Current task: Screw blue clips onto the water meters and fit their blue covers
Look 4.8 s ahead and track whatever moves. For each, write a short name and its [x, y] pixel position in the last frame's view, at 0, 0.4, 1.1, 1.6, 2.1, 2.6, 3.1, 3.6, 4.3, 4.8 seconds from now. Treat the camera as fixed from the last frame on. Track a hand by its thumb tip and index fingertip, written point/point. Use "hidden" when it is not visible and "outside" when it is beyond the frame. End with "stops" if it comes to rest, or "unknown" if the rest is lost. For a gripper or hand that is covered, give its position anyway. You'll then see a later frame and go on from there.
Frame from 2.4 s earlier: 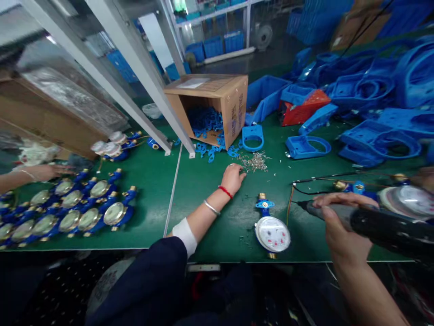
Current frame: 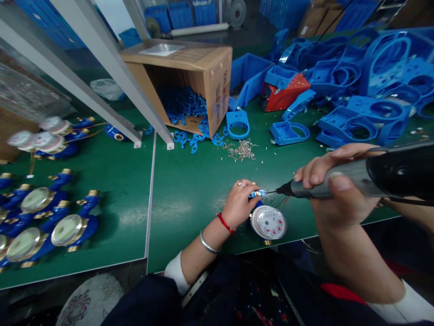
electric screwdriver: [366, 177] [358, 171] [338, 165] [332, 160] [309, 122] [325, 126] [339, 163] [340, 162] [328, 165] [322, 167]
blue water meter with white dial: [268, 222] [268, 222] [269, 221] [261, 223] [262, 224] [258, 223] stops
left hand: [261, 198]/[263, 190] [261, 197]/[263, 192] [261, 198]/[263, 192] [261, 198]/[263, 193] [259, 197]/[262, 193] [254, 188]/[253, 181] [251, 185]/[250, 185] [253, 186]/[255, 183] [214, 186]/[219, 186] [253, 192]/[255, 191]
right hand: [328, 178]/[340, 157] [311, 175]/[322, 157] [288, 176]/[298, 160] [288, 181]/[285, 150] [275, 130]/[286, 118] [287, 133]/[298, 120] [315, 168]/[329, 143] [325, 164]/[337, 140] [294, 177]/[304, 154] [306, 175]/[314, 149]

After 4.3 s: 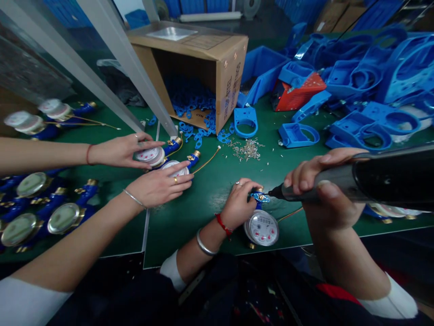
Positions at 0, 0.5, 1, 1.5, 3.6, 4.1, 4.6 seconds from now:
electric screwdriver: [363, 179] [356, 181] [350, 180] [350, 186] hidden [361, 170] hidden
blue water meter with white dial: [262, 227] [261, 227] [262, 227] [262, 227] [261, 226] [256, 226] [285, 222]
small blue clip: [260, 197] [260, 198] [259, 197] [259, 197] [259, 196] [273, 196] [289, 197]
left hand: [219, 185]/[224, 186] [258, 194]/[260, 194] [260, 200]/[262, 192] [260, 197]/[263, 192] [257, 200]/[259, 194] [262, 200]/[265, 195] [304, 242]/[327, 224]
right hand: [318, 188]/[331, 163] [335, 189]/[348, 160] [318, 188]/[333, 163] [336, 194]/[345, 164] unknown

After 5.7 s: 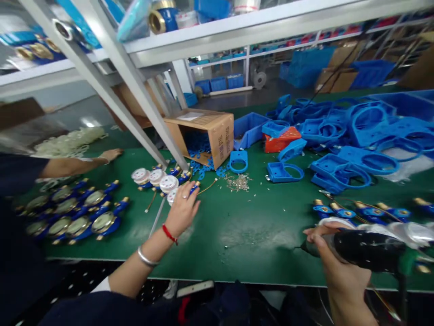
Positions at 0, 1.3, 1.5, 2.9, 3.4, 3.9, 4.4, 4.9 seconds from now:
electric screwdriver: [363, 248] [338, 243] [339, 241] [355, 246] [330, 238] [342, 227] [288, 201] [288, 200]
blue water meter with white dial: [176, 196] [251, 236] [246, 236] stops
left hand: [201, 202]/[204, 190] [267, 248]/[256, 223] [229, 183]/[228, 179] [247, 192]/[247, 192] [246, 190]/[248, 192] [244, 194]/[247, 194] [246, 203]/[246, 211] [244, 201]/[251, 203]
right hand: [313, 235]/[326, 226] [301, 232]/[316, 224] [304, 230]/[320, 222] [305, 231]/[320, 223] [297, 227]/[308, 218] [295, 214]/[309, 205] [281, 200]/[293, 185] [280, 200]/[290, 183]

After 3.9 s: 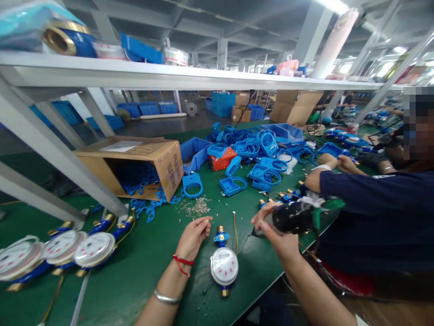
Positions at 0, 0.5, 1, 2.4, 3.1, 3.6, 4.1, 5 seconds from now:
electric screwdriver: [288, 218] [260, 216] [259, 215] [246, 201] [231, 187] [217, 186] [234, 197] [242, 202]
left hand: [210, 219]/[212, 217] [216, 228]/[218, 236] [213, 227]/[220, 226] [224, 239]/[226, 232] [224, 242]/[227, 234] [220, 239]/[222, 233] [202, 227]/[205, 229] [205, 230]/[211, 226]
right hand: [260, 221]/[266, 210] [256, 217]/[258, 201] [254, 217]/[255, 200] [223, 214]/[229, 205] [218, 206]/[213, 193] [202, 194]/[207, 186] [213, 204]/[219, 193] [226, 207]/[231, 196]

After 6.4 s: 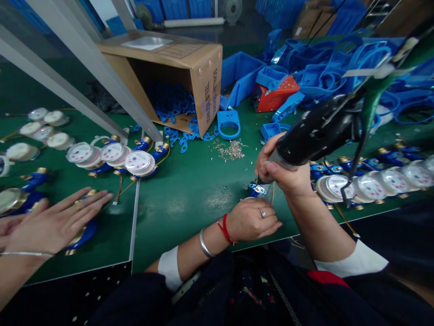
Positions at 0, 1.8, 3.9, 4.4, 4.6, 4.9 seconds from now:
electric screwdriver: [319, 134] [334, 213] hidden hidden hidden hidden
blue water meter with white dial: [256, 208] [303, 176] stops
blue water meter with white dial: [140, 163] [138, 160] [235, 217] stops
small blue clip: [258, 188] [298, 166] stops
left hand: [281, 227]/[279, 230] [155, 167]/[149, 153] unknown
right hand: [262, 168]/[264, 152] [292, 209]/[301, 194] unknown

